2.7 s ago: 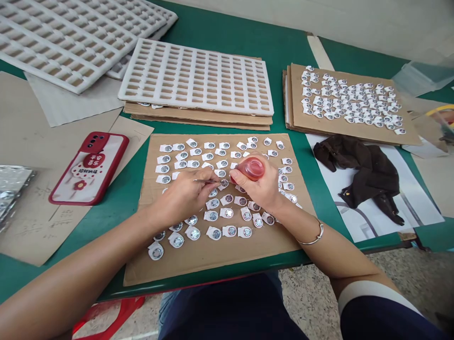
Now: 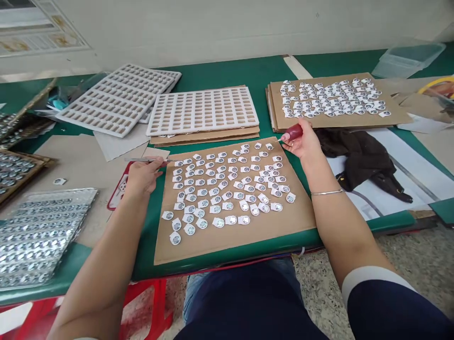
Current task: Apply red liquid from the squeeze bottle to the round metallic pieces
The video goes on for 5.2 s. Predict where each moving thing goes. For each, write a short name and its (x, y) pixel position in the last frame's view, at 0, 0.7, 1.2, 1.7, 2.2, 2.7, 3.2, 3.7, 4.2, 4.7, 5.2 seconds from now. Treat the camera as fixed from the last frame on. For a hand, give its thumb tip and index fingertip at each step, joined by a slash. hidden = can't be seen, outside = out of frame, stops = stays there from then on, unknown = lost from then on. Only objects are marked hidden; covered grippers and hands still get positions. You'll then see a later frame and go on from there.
red squeeze bottle: (292, 133) (299, 141) (304, 147) (267, 132) (236, 148) (232, 155) (227, 166) (226, 167) (227, 165) stops
metal tweezers: (147, 161) (146, 161) (157, 163) (202, 183) (210, 193) (218, 205) (227, 210) (227, 211) (228, 211) (227, 213) (226, 219)
cardboard sheet with round metallic pieces: (227, 189) (226, 190) (230, 207) stops
left hand: (166, 155)/(162, 161) (168, 160)/(164, 162) (176, 165)/(175, 169) (214, 184)/(214, 182) (220, 192)/(223, 188) (219, 199)/(225, 199) (224, 210)/(228, 213) stops

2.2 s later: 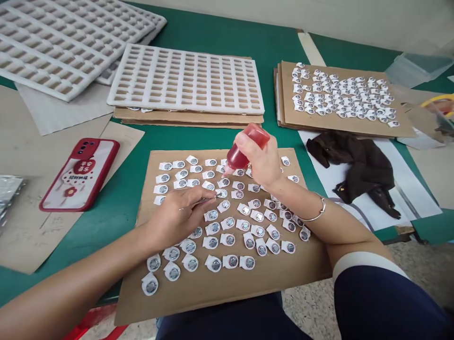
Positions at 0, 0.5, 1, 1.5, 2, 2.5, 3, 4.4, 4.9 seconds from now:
red squeeze bottle: (245, 148) (237, 157) (227, 169) (225, 170) (226, 169) (227, 168) (228, 166) (233, 151) (264, 179)
metal tweezers: (199, 202) (208, 219) (219, 223) (219, 225) (220, 225) (219, 228) (218, 235) (208, 225) (197, 200)
left hand: (213, 202)/(217, 196) (211, 210)/(218, 211) (216, 224)/(220, 227) (216, 225)/(220, 226) (214, 224)/(218, 228) (215, 224)/(220, 224) (215, 223)/(218, 227) (209, 215)/(219, 215) (208, 199)/(211, 205)
right hand: (235, 134)/(238, 147) (218, 160)/(228, 161) (206, 181)/(217, 173) (206, 181)/(216, 174) (207, 178)/(215, 172) (208, 176)/(217, 172) (209, 173)/(220, 170) (210, 160)/(222, 159) (252, 186)/(254, 172)

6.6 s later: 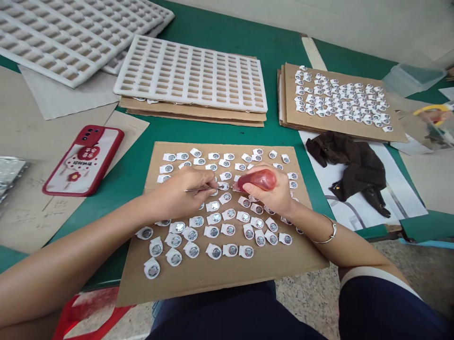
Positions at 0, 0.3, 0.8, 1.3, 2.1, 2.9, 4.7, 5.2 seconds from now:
red squeeze bottle: (257, 180) (257, 180) (256, 180) (256, 181) (253, 182) (274, 134) (248, 140) (238, 152)
metal tweezers: (201, 190) (202, 190) (202, 189) (203, 189) (203, 189) (201, 174) (212, 196) (227, 197)
left hand: (210, 190)/(214, 194) (210, 190)/(215, 194) (211, 190)/(215, 193) (212, 190)/(214, 194) (211, 190)/(215, 194) (216, 177)/(217, 178) (214, 190)/(219, 192) (217, 199)/(223, 202)
right hand: (244, 187)/(248, 179) (244, 186)/(248, 178) (244, 187)/(247, 179) (244, 186)/(246, 179) (241, 189)/(243, 180) (279, 122)/(264, 134) (236, 134)/(238, 139) (219, 161)/(231, 157)

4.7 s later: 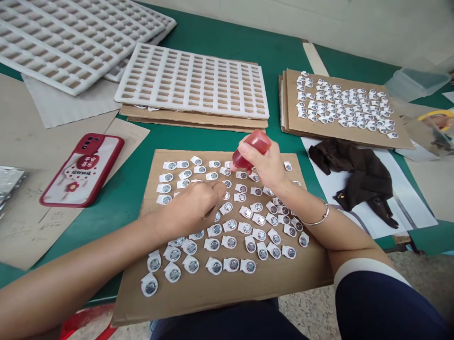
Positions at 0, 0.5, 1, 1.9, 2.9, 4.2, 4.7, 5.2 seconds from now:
red squeeze bottle: (250, 151) (240, 162) (239, 164) (240, 162) (243, 161) (260, 175) stops
metal tweezers: (214, 208) (228, 208) (228, 208) (227, 207) (218, 207) (204, 185) stops
left hand: (215, 201)/(220, 203) (219, 210)/(224, 214) (220, 211)/(225, 211) (220, 210)/(225, 213) (214, 205)/(218, 211) (219, 188)/(216, 190) stops
right hand: (239, 146)/(240, 150) (221, 172)/(233, 168) (220, 174)/(231, 170) (222, 170)/(232, 165) (224, 172)/(236, 166) (245, 179)/(251, 172) stops

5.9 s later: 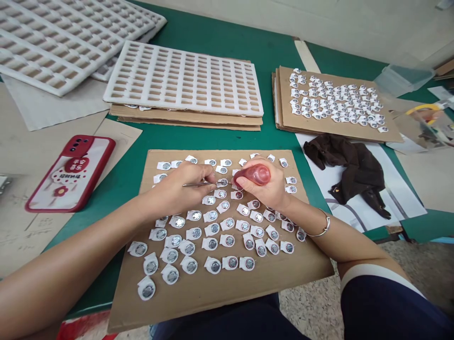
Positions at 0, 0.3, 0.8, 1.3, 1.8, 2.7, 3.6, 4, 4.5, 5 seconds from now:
red squeeze bottle: (253, 175) (253, 175) (253, 175) (253, 176) (251, 177) (250, 178) (277, 149) (302, 130) (302, 131) (298, 133)
metal tweezers: (199, 184) (199, 184) (200, 184) (200, 184) (201, 184) (202, 184) (192, 173) (200, 155) (210, 168) (209, 170)
left hand: (216, 186)/(213, 189) (214, 186)/(212, 189) (215, 186)/(213, 189) (214, 187)/(213, 190) (214, 186)/(213, 189) (215, 186)/(212, 190) (214, 179)/(212, 179) (217, 166)/(214, 173) (220, 177)/(214, 186) (219, 178)/(217, 182)
right hand: (238, 181)/(245, 172) (238, 181)/(245, 171) (238, 180)/(245, 171) (238, 181)/(245, 172) (236, 183)/(242, 173) (235, 184)/(241, 173) (288, 137)/(271, 143) (326, 116)/(292, 124) (329, 114)/(292, 126) (325, 114)/(290, 128)

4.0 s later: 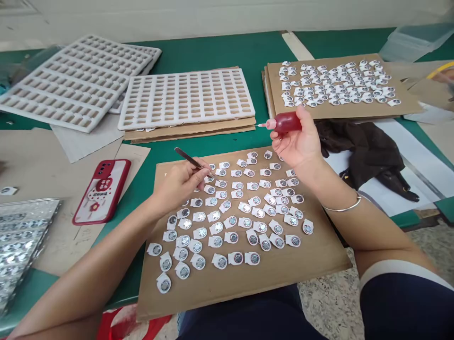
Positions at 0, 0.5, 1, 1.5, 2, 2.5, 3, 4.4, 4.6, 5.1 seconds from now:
red squeeze bottle: (286, 123) (287, 124) (284, 126) (282, 129) (263, 110) (247, 116) (232, 135) (222, 149) stops
metal tweezers: (194, 162) (206, 172) (206, 175) (206, 176) (200, 168) (202, 167) (210, 185) (219, 191) stops
left hand: (210, 170)/(210, 176) (216, 179)/(212, 188) (215, 180)/(215, 185) (217, 182)/(216, 187) (213, 169)/(214, 169) (212, 169)/(215, 172) (212, 181)/(216, 181) (213, 194)/(222, 193) stops
right hand: (304, 105)/(277, 118) (307, 103)/(277, 121) (305, 103)/(276, 123) (297, 107)/(278, 123) (275, 78)/(261, 104) (253, 93)/(245, 117) (222, 125)/(230, 132) (207, 155)/(218, 148) stops

